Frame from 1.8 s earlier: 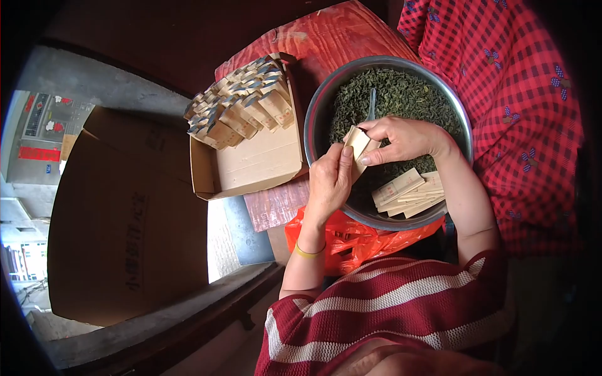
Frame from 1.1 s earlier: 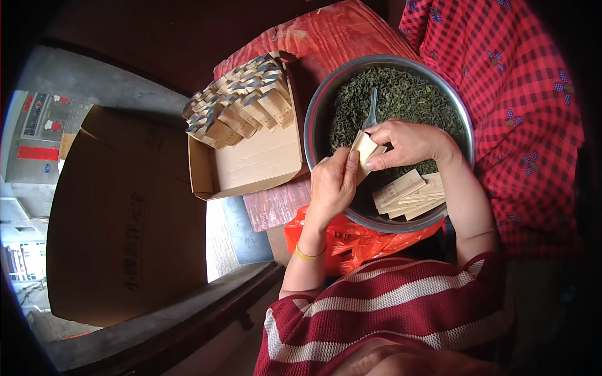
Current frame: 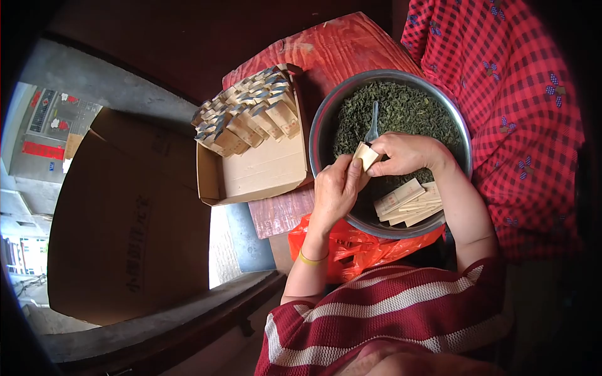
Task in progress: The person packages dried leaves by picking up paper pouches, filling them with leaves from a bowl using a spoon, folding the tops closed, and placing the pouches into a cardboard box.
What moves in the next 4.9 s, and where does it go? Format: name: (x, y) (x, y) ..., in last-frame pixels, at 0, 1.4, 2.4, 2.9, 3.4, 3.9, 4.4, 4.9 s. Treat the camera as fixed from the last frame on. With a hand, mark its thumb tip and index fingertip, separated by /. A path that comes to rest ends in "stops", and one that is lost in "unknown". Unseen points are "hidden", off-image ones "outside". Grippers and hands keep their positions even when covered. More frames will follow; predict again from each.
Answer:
kraft paper pouch: (364, 159) (352, 163) (347, 163) (342, 166) (342, 165) (334, 165) (328, 159) (325, 160)
left hand: (358, 160)/(355, 167) (344, 158)/(344, 155) (348, 159)/(347, 152) (347, 155)/(344, 148) (337, 152)/(334, 148) (333, 150)/(333, 146) (329, 147)/(329, 147) (324, 146)/(326, 146)
right hand: (372, 174)/(373, 170) (365, 154)/(356, 142) (355, 153)/(356, 142) (356, 164)/(353, 150) (348, 158)/(353, 148) (347, 163)/(349, 159) (349, 174)/(350, 166) (344, 167)/(345, 161)

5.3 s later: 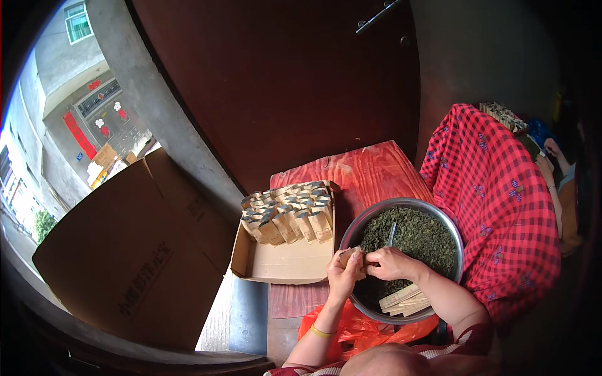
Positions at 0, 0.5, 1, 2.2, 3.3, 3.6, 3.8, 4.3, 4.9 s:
kraft paper pouch: (353, 262) (360, 258) (361, 257) (306, 231) (302, 225) (305, 227) (303, 226) (299, 234) (292, 221)
left hand: (356, 252)/(356, 254) (364, 256)/(363, 250) (356, 253)/(361, 255) (311, 234)/(307, 234) (311, 231)/(310, 233) (321, 237)/(316, 240) (323, 231)/(320, 237) (308, 244)/(306, 250) (298, 222)/(297, 220)
right hand: (367, 269)/(368, 266) (371, 266)/(371, 261) (370, 262)/(373, 257) (374, 250)/(372, 249) (373, 254)/(370, 253) (373, 254)/(371, 254) (373, 256)/(370, 255) stops

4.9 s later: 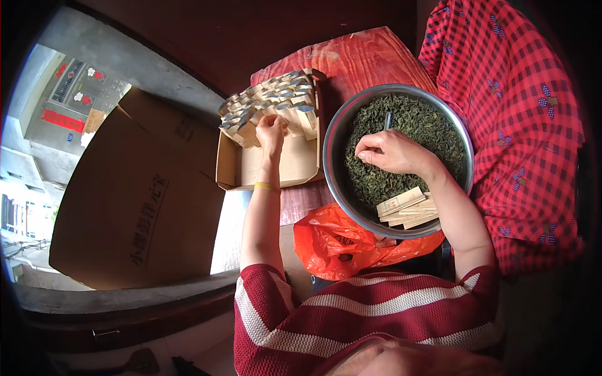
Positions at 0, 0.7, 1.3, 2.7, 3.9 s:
kraft paper pouch: (401, 201) (401, 201) (414, 200) (375, 161) (375, 166)
left hand: (279, 118)/(279, 116) (281, 126)/(280, 120) (406, 223)/(412, 200) (363, 158)/(367, 164) (380, 179)/(367, 148)
right hand: (364, 156)/(361, 152) (365, 156)/(362, 152) (374, 131)/(370, 129) (379, 138)/(368, 144) (380, 155)/(378, 163)

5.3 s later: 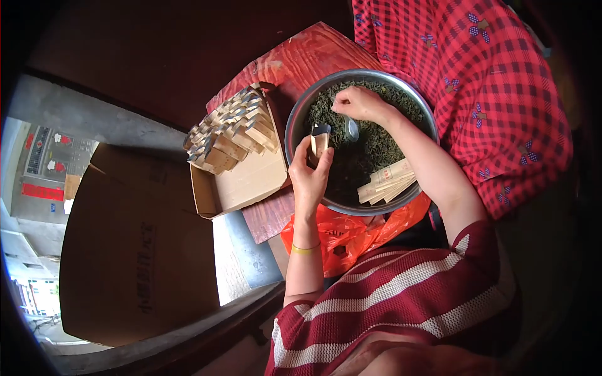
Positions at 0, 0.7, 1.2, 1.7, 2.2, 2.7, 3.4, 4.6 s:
clear plastic spoon: (351, 126) (345, 103) (339, 84) (338, 104) (342, 104) (325, 117) (336, 102) (322, 125)
right hand: (334, 109)/(338, 106) (324, 112)/(320, 104) (344, 75)/(345, 73) (336, 86)/(341, 87) (336, 93)/(342, 98) (324, 94)/(329, 101) (335, 78)/(343, 81) (317, 110)/(326, 109)

